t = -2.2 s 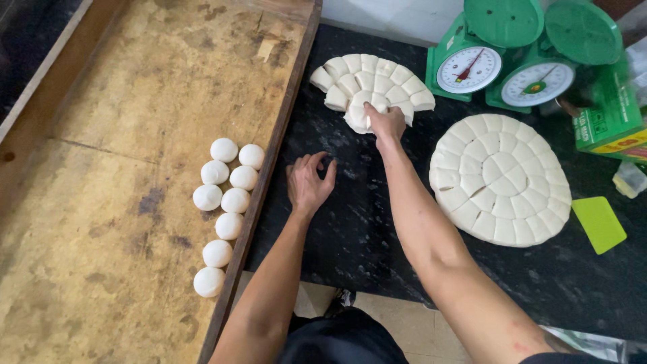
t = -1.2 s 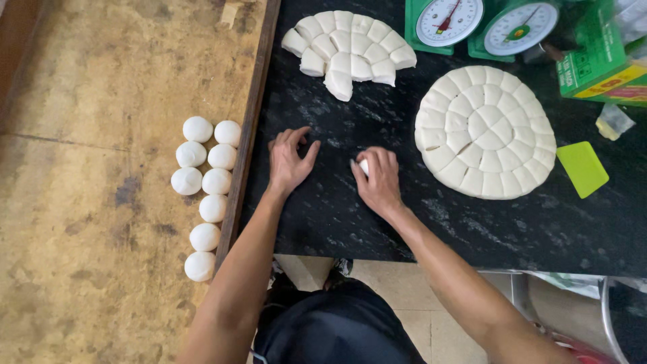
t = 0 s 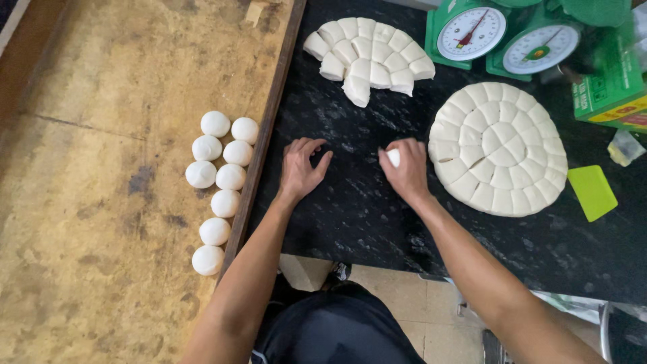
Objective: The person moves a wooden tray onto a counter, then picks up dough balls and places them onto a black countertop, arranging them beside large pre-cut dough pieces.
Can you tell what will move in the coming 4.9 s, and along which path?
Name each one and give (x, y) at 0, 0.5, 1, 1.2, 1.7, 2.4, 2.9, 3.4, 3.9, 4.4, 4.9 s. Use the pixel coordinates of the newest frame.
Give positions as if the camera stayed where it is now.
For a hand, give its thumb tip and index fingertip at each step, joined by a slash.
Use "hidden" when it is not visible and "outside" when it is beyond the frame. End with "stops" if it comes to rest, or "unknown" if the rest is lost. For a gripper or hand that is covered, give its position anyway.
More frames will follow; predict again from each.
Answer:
white dough piece: (395, 158) (396, 156) (399, 150) (321, 147) (196, 198) (190, 203) stops
white dough piece: (357, 92) (357, 92) (357, 92) (357, 92) (357, 92) (345, 87) (391, 150) (368, 174) (369, 164) (367, 148) (370, 134)
right hand: (379, 150)/(388, 148) (384, 150)/(392, 145) (383, 157)/(395, 134) (321, 163)/(321, 134) (205, 202)/(181, 174) (339, 77)/(349, 85) (377, 155)/(389, 137) (353, 171)/(362, 167) (350, 162)/(362, 158) (350, 145)/(362, 142) (349, 133)/(363, 131)

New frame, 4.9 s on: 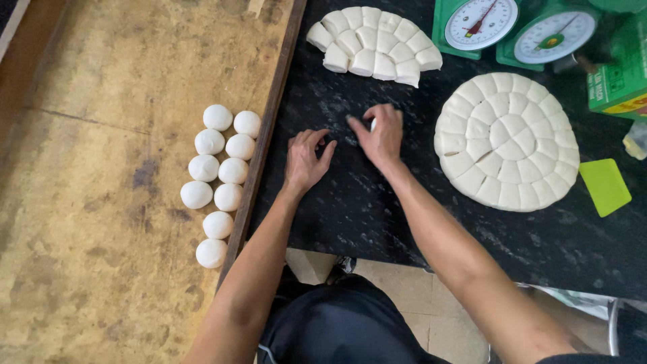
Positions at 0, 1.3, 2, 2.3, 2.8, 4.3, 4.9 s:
white dough piece: (375, 124) (399, 141) (315, 145) (176, 230) stops
white dough piece: (407, 73) (407, 73) (407, 73) (407, 73) (407, 73) (363, 148) (369, 166)
left hand: (333, 144)/(327, 133) (334, 142)/(328, 132) (324, 147)/(317, 129) (320, 146)/(313, 134) (327, 134)/(322, 127) (327, 148)/(321, 139) (327, 159)/(323, 144)
right hand: (354, 123)/(369, 121) (385, 134)/(395, 130) (314, 160)/(311, 135) (192, 235)/(156, 216) (315, 106)/(316, 90) (342, 147)/(358, 143) (351, 164)/(362, 159)

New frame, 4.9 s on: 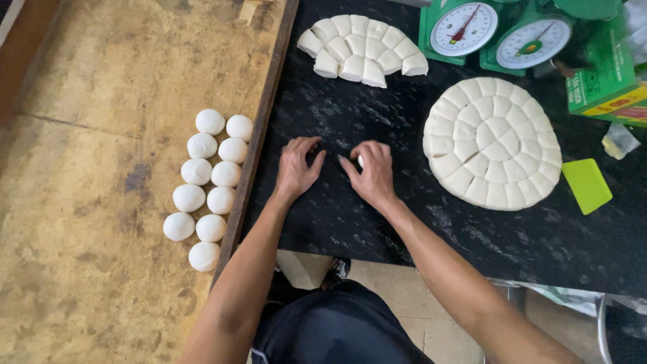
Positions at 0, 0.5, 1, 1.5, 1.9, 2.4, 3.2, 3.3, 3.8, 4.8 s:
white dough piece: (363, 161) (363, 155) (362, 154) (383, 127) (265, 163) (164, 232) (150, 244) stops
white dough piece: (414, 66) (414, 66) (414, 66) (414, 66) (414, 66) (414, 66) (408, 70) (408, 73) (367, 158) (343, 163)
left hand: (323, 153)/(319, 138) (326, 154)/(320, 140) (323, 148)/(315, 140) (296, 157)/(292, 149) (134, 196)/(138, 186) (88, 208)/(94, 196) (335, 137)/(335, 132) (332, 140)/(331, 135) (303, 156)/(299, 144) (299, 159)/(294, 148)
right hand: (346, 159)/(357, 154) (346, 155)/(357, 151) (349, 155)/(358, 148) (369, 131)/(380, 116) (263, 187)/(252, 159) (165, 235)/(133, 206) (403, 62)/(418, 69) (402, 66)/(414, 69) (364, 149)/(368, 145) (327, 164)/(337, 156)

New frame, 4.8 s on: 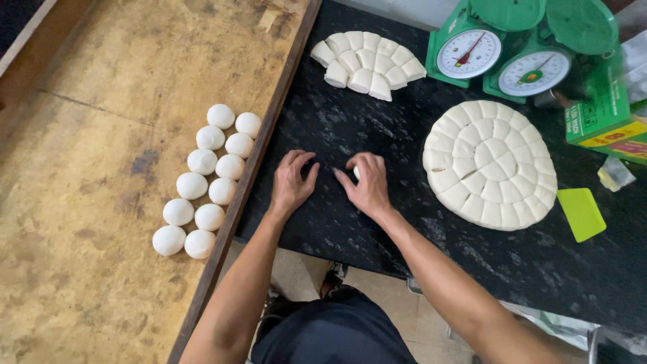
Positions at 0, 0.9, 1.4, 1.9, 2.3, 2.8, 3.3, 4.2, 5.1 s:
white dough piece: (359, 172) (381, 133) (391, 125) (338, 146) (158, 271) (165, 278) stops
white dough piece: (380, 88) (380, 88) (380, 88) (380, 88) (380, 88) (380, 88) (366, 95) (363, 168) (344, 176)
left hand: (316, 165)/(312, 154) (316, 163)/(312, 152) (318, 161)/(312, 149) (220, 154)/(215, 140) (73, 237)/(67, 224) (210, 164)/(212, 152) (323, 149)/(315, 141) (317, 163)/(309, 152) (295, 175)/(287, 164)
right hand: (342, 172)/(353, 165) (360, 130)/(371, 129) (373, 123)/(382, 124) (327, 161)/(329, 136) (153, 297)/(126, 277) (260, 148)/(256, 139) (371, 93)/(373, 100) (356, 171)/(363, 158) (326, 176)/(337, 172)

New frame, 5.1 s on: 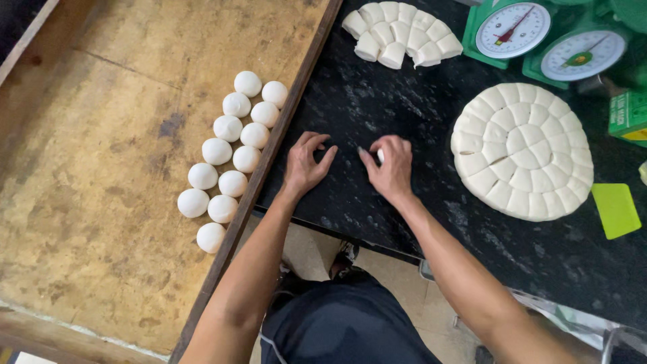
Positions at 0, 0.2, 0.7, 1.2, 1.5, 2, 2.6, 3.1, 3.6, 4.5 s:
white dough piece: (382, 155) (403, 159) (400, 164) (402, 159) (406, 120) (312, 152) (127, 254) (155, 235) stops
white dough piece: (450, 47) (450, 47) (450, 47) (450, 47) (450, 47) (450, 47) (450, 47) (450, 47) (433, 59) (395, 125)
left hand: (335, 148)/(328, 136) (334, 147)/(328, 136) (336, 146)/(330, 135) (337, 146)/(332, 134) (336, 145)/(331, 132) (249, 144)/(243, 129) (64, 205)/(70, 191) (317, 114)/(321, 107) (359, 126)/(351, 119) (329, 146)/(325, 130)
right hand: (365, 153)/(376, 150) (388, 154)/(397, 152) (386, 157)/(395, 151) (389, 151)/(397, 146) (393, 116)/(404, 114) (314, 168)/(310, 139) (150, 247)/(109, 220) (385, 91)/(389, 83) (417, 53)/(429, 61) (374, 118)/(388, 119)

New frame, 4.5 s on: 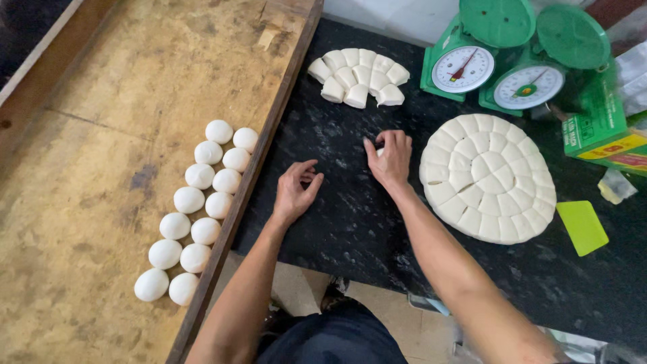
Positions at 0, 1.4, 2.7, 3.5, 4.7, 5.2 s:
white dough piece: (382, 152) (362, 187) (360, 151) (186, 117) stops
white dough piece: (390, 96) (390, 96) (390, 96) (390, 96) (386, 137) (385, 153)
left hand: (321, 176)/(316, 162) (317, 179)/(315, 171) (263, 135)/(263, 128) (220, 102)/(226, 96) (322, 144)/(316, 137) (320, 151)/(317, 143)
right hand: (361, 146)/(374, 145) (351, 181)/(356, 177) (357, 161)/(361, 137) (302, 85)/(308, 66) (369, 136)/(379, 134) (369, 151)/(380, 148)

